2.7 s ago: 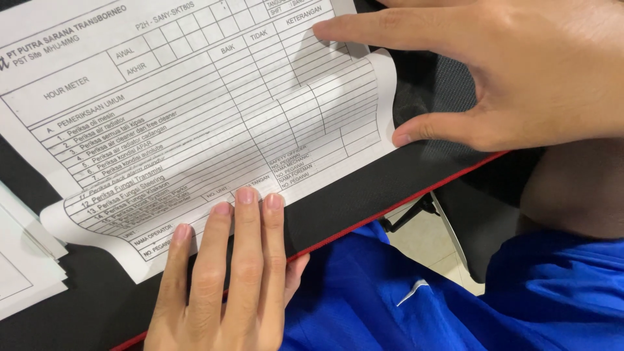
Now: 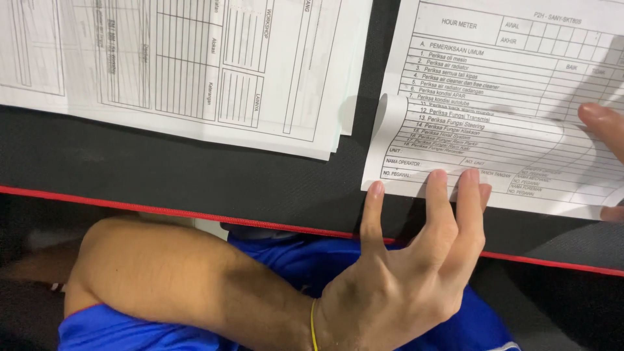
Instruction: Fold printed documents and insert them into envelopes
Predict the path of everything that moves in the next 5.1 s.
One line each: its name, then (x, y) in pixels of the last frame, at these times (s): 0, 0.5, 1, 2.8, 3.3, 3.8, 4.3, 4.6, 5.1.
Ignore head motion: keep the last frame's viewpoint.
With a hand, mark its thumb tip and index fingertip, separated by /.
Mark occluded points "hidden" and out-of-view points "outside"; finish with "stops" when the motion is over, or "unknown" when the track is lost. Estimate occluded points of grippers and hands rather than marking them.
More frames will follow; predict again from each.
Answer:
printed checklist form: (507, 98) (519, 111) (518, 116) (510, 103) (507, 103) (513, 111) (486, 124) (493, 127) (502, 113)
left hand: (469, 190)/(472, 170) (476, 208)/(481, 187) (468, 217)/(483, 190) (462, 202)/(477, 186) (453, 201)/(474, 186) (460, 215)/(480, 194) (451, 240)/(484, 212) (451, 231)/(481, 209) (470, 186)/(443, 195)

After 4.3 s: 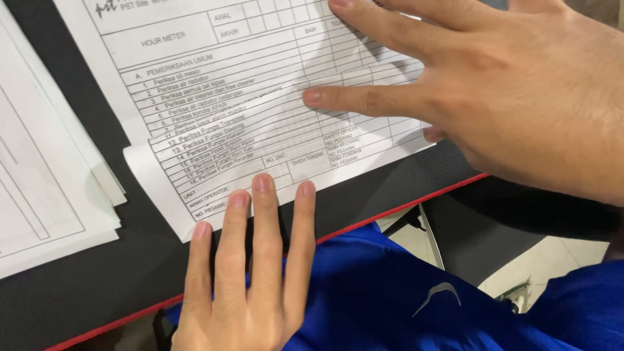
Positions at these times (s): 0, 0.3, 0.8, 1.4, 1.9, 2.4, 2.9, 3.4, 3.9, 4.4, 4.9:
printed checklist form: (258, 93) (263, 94) (273, 74) (276, 65) (269, 63) (270, 74) (268, 68) (271, 66) (279, 69) (279, 65) (270, 63)
left hand: (281, 225)/(303, 180) (270, 219)/(299, 178) (260, 166)/(247, 186) (256, 171)/(257, 167) (254, 173)/(262, 162) (272, 169)/(262, 176) (214, 192)/(281, 156) (223, 180)/(244, 117) (241, 163)/(148, 115) (222, 194)/(156, 108) (211, 192)/(167, 109)
right hand: (447, 107)/(313, 86) (449, 94)/(316, 89) (427, 119)/(316, 88) (428, 82)/(336, 66) (420, 71)/(295, 58) (441, 92)/(409, 51) (433, 97)/(416, 18) (417, 79)/(307, 62) (393, 94)/(320, 74) (322, 155)/(340, 86) (243, 181)/(196, 99)

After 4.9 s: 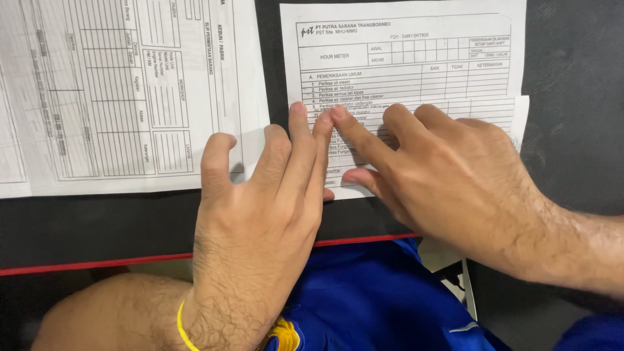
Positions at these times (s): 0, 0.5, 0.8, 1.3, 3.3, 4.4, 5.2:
printed checklist form: (405, 96) (401, 98) (399, 102) (399, 104) (543, 34) (379, 143) (415, 96)
left hand: (328, 179)/(326, 112) (329, 180)/(326, 108) (330, 179)/(326, 111) (333, 200)/(324, 114) unknown
right hand: (351, 178)/(338, 110) (452, 128)/(451, 112) (532, 114)/(522, 104) (498, 173)/(512, 132) unknown

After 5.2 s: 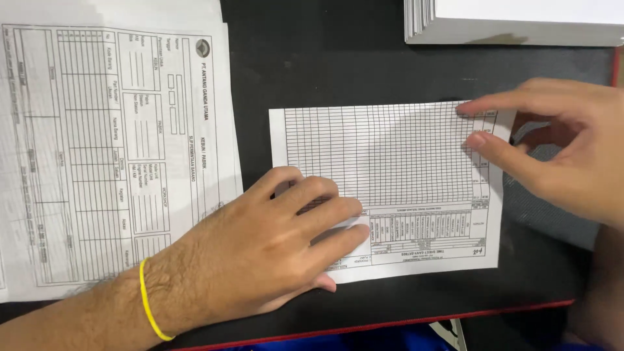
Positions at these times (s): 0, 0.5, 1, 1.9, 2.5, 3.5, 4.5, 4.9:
printed checklist form: (388, 188) (384, 190) (408, 161) (377, 152) (377, 155) (374, 159) (377, 161) (382, 166)
left hand: (332, 275)/(351, 231) (330, 282)/(351, 234) (333, 203)/(336, 135) (354, 188)/(377, 155) (362, 187)/(376, 155) (358, 185)/(376, 159) (352, 182)/(374, 157) (357, 191)/(374, 152)
right hand: (467, 136)/(466, 105) (516, 199)/(511, 157) (504, 183)/(510, 139) (439, 216)/(464, 163) (450, 193)/(474, 149) (454, 184)/(483, 139) (456, 189)/(479, 144) (468, 245)/(457, 154)

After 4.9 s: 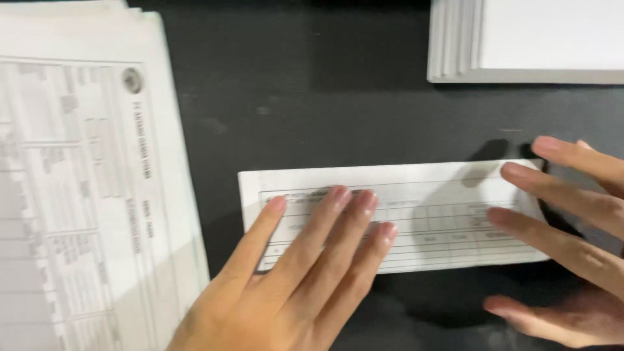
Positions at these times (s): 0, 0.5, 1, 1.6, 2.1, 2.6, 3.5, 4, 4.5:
printed checklist form: (395, 216) (390, 220) (396, 214) (400, 233) (397, 245) (391, 242) (390, 223) (389, 223) (395, 247)
left hand: (360, 274)/(386, 221) (355, 288)/(379, 224) (330, 286)/(370, 227) (249, 256)/(364, 253) (284, 286)/(356, 261) (274, 284)/(360, 266) (279, 285)/(368, 267) (263, 278)/(368, 251) (269, 276)/(368, 267)

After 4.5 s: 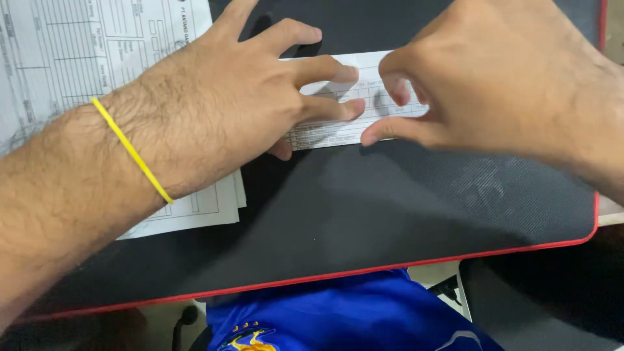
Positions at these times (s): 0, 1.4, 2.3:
printed checklist form: (375, 98) (347, 82) (344, 84)
left hand: (282, 143)/(356, 110) (274, 132)/(265, 62) (273, 126)/(271, 66)
right hand: (376, 139)/(423, 102) (316, 132)/(302, 47) (304, 129)/(289, 49)

